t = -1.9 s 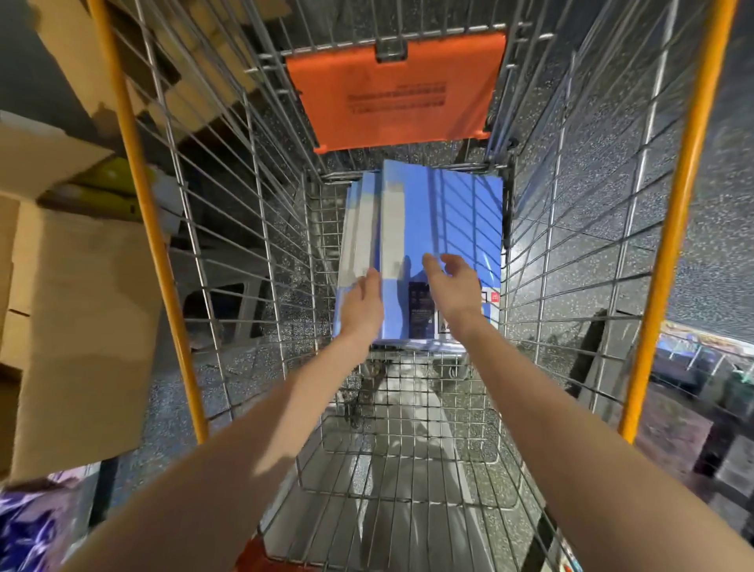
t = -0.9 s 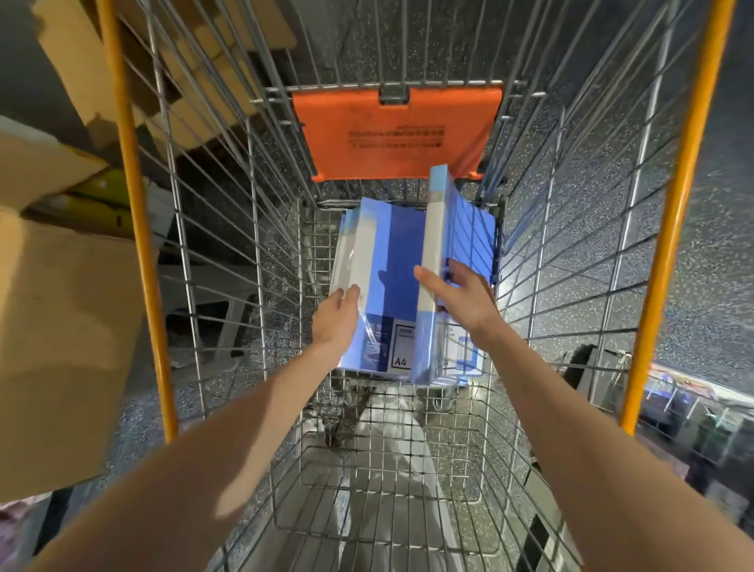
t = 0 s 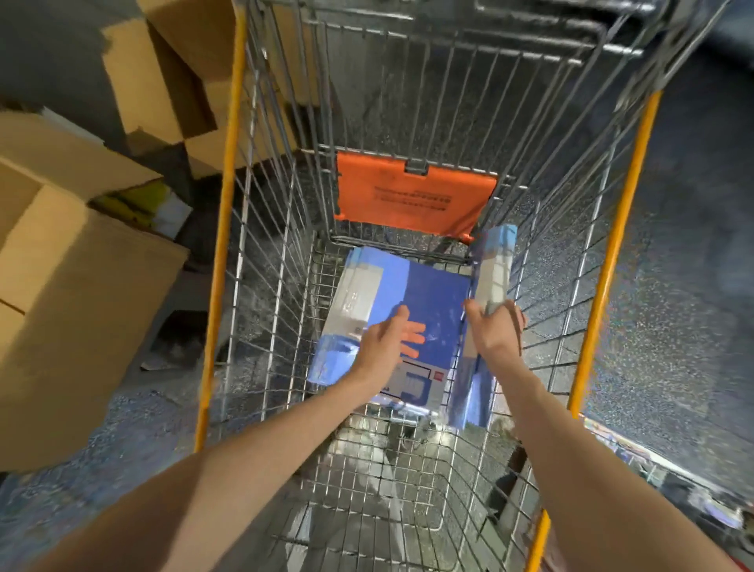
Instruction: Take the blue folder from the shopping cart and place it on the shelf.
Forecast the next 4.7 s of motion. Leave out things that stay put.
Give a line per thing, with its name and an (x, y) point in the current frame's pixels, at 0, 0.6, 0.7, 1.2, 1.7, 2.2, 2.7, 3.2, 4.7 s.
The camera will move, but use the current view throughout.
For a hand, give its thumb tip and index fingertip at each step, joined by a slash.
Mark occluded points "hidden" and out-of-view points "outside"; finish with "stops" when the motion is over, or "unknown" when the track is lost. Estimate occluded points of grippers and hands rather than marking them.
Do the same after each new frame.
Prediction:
pair of blue folders: (483, 324) (444, 391) (423, 512) hidden hidden hidden hidden hidden hidden
left hand: (404, 310)/(424, 331) (374, 274)/(366, 308) (350, 304)/(339, 315) unknown
right hand: (465, 297)/(478, 324) (517, 379)/(504, 393) outside unknown

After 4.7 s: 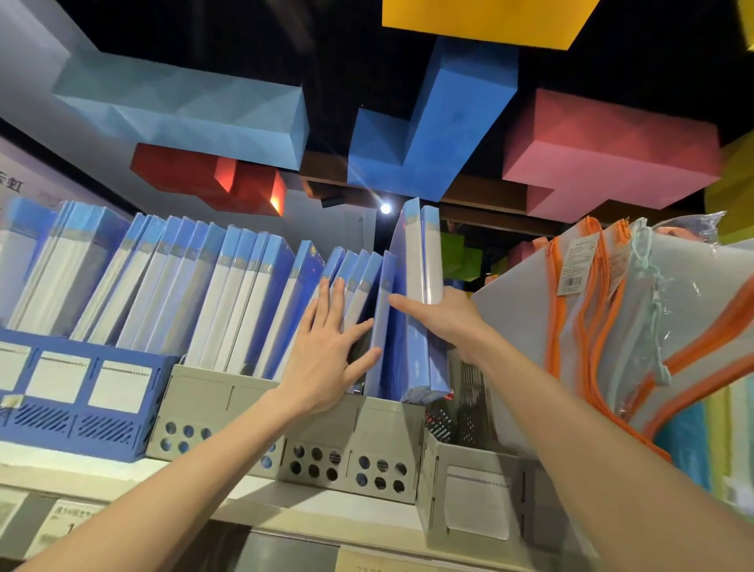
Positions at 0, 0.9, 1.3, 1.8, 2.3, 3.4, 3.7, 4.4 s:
pair of blue folders: (416, 301) (412, 301) (407, 317) (406, 329) (409, 329) hidden hidden hidden
right hand: (391, 294)/(420, 293) (397, 302)/(412, 299) (386, 343)/(398, 334) (393, 343)/(397, 322) (393, 358)/(406, 330) unknown

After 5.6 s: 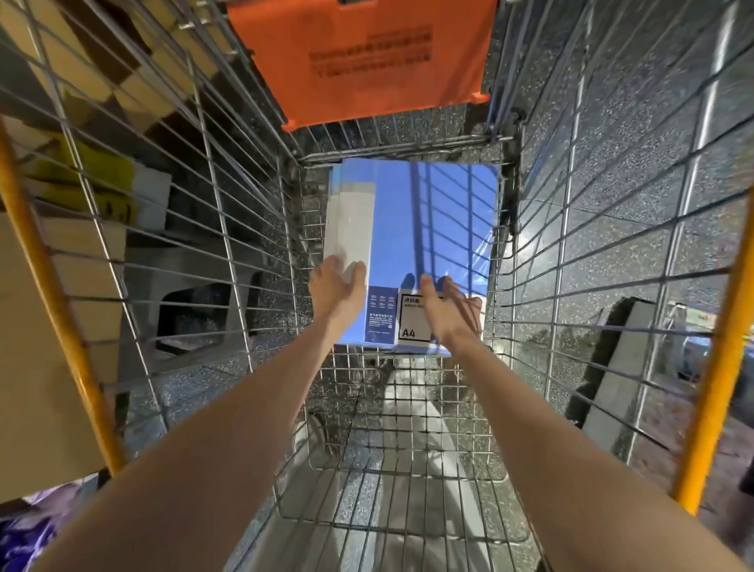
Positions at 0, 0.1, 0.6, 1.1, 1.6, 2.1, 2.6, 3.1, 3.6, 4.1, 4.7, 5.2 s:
pair of blue folders: (410, 250) (409, 254) (428, 252) (436, 252) (433, 244) (477, 276) hidden hidden hidden hidden hidden hidden
left hand: (363, 261)/(339, 263) (350, 254)/(337, 262) (360, 260)/(380, 270) (339, 241)/(320, 247) (335, 224)/(383, 237) (364, 234)/(393, 244) unknown
right hand: (417, 266)/(431, 289) (419, 265)/(433, 288) (372, 217)/(414, 219) (384, 228)/(419, 221) (392, 204)/(431, 213) (482, 243)/(479, 262) unknown

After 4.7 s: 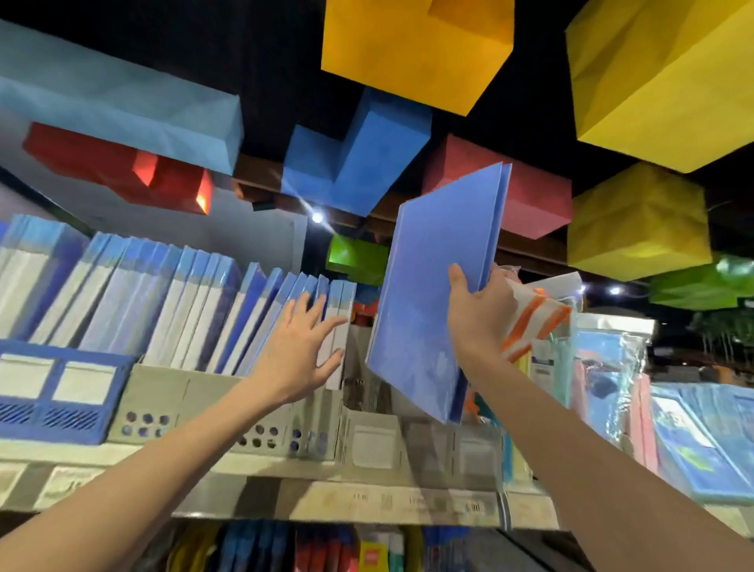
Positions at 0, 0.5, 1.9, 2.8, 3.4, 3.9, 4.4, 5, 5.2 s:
pair of blue folders: (434, 289) (393, 308) (381, 323) (370, 334) (372, 346) (389, 380) hidden hidden hidden
left hand: (343, 349)/(345, 318) (345, 344)/(348, 315) (348, 349)/(348, 315) (346, 350)/(347, 315) (325, 366)/(327, 338) outside unknown
right hand: (461, 263)/(466, 268) (408, 284)/(420, 284) (399, 294)/(402, 286) (383, 315)/(388, 315) (380, 363)/(390, 352) outside unknown

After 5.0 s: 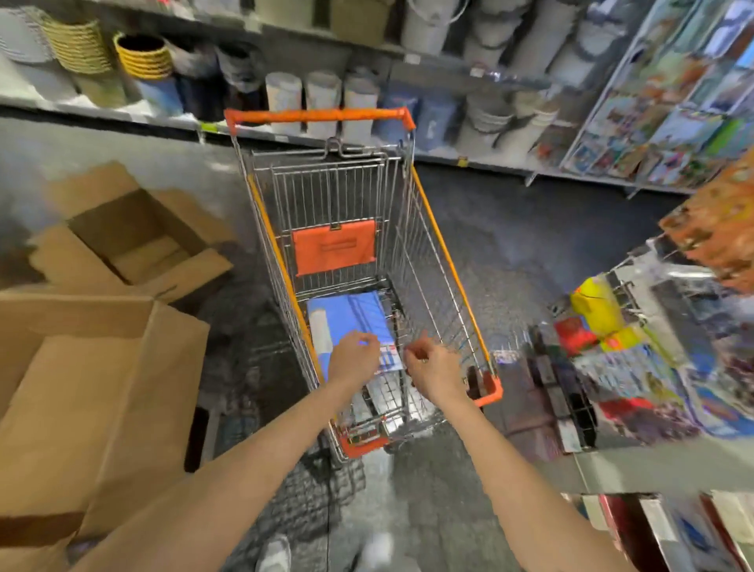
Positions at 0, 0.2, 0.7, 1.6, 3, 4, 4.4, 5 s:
left hand: (375, 335)/(376, 338) (359, 322)/(358, 326) (339, 327)/(327, 330) (357, 308)/(351, 315) unknown
right hand: (408, 354)/(404, 357) (404, 336)/(399, 342) (378, 328)/(381, 330) (370, 293)/(378, 302) unknown

